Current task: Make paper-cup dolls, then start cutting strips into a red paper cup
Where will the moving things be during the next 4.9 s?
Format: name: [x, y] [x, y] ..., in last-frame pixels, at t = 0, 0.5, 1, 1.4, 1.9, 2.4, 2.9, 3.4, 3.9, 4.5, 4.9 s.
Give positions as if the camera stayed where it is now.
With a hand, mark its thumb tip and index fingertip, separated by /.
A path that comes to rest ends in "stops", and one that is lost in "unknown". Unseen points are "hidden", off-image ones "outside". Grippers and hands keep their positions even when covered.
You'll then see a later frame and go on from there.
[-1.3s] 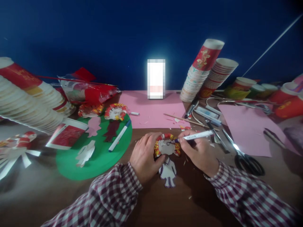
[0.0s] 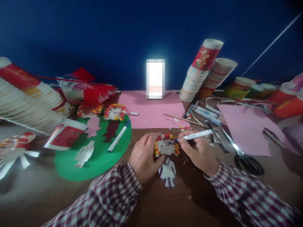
white marker with purple tip: [195, 136] [195, 136] [194, 136] [197, 134] [194, 137] [189, 139] [186, 141] stops
right hand: [181, 139]/[180, 141] [180, 138]/[179, 140] [180, 140]/[180, 142] [183, 137]/[182, 140] [180, 139]/[179, 137] [174, 141]/[175, 143] [173, 143]/[172, 143] stops

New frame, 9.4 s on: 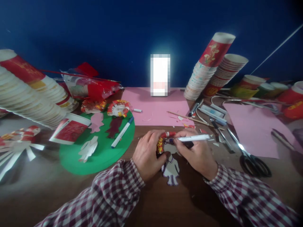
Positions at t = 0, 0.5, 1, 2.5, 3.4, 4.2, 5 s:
white marker with purple tip: [191, 138] [191, 138] [191, 138] [203, 138] [198, 136] stops
right hand: [176, 139]/[175, 140] [177, 139]/[176, 140] [177, 139]/[176, 139] [186, 137]/[185, 137] [183, 137]/[185, 142] stops

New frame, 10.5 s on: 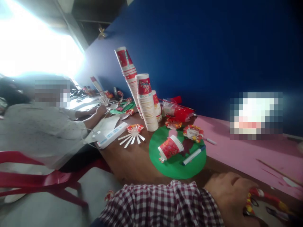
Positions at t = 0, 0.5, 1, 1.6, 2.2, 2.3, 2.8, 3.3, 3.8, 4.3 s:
left hand: [266, 226]/[263, 185] [258, 222]/[264, 185] [263, 224]/[262, 187] [257, 214]/[262, 187] [256, 214]/[263, 187] [256, 214]/[263, 187] [256, 214]/[263, 187] [257, 213]/[264, 188] [256, 213]/[263, 187] [258, 215]/[264, 188]

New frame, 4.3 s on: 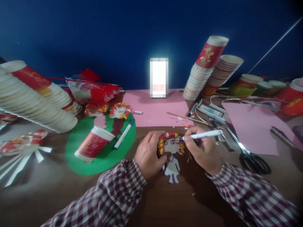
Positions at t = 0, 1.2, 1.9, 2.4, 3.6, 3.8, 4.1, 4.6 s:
white marker with purple tip: [200, 135] [192, 136] stops
right hand: [186, 136]/[187, 139] [179, 139]/[179, 140] stops

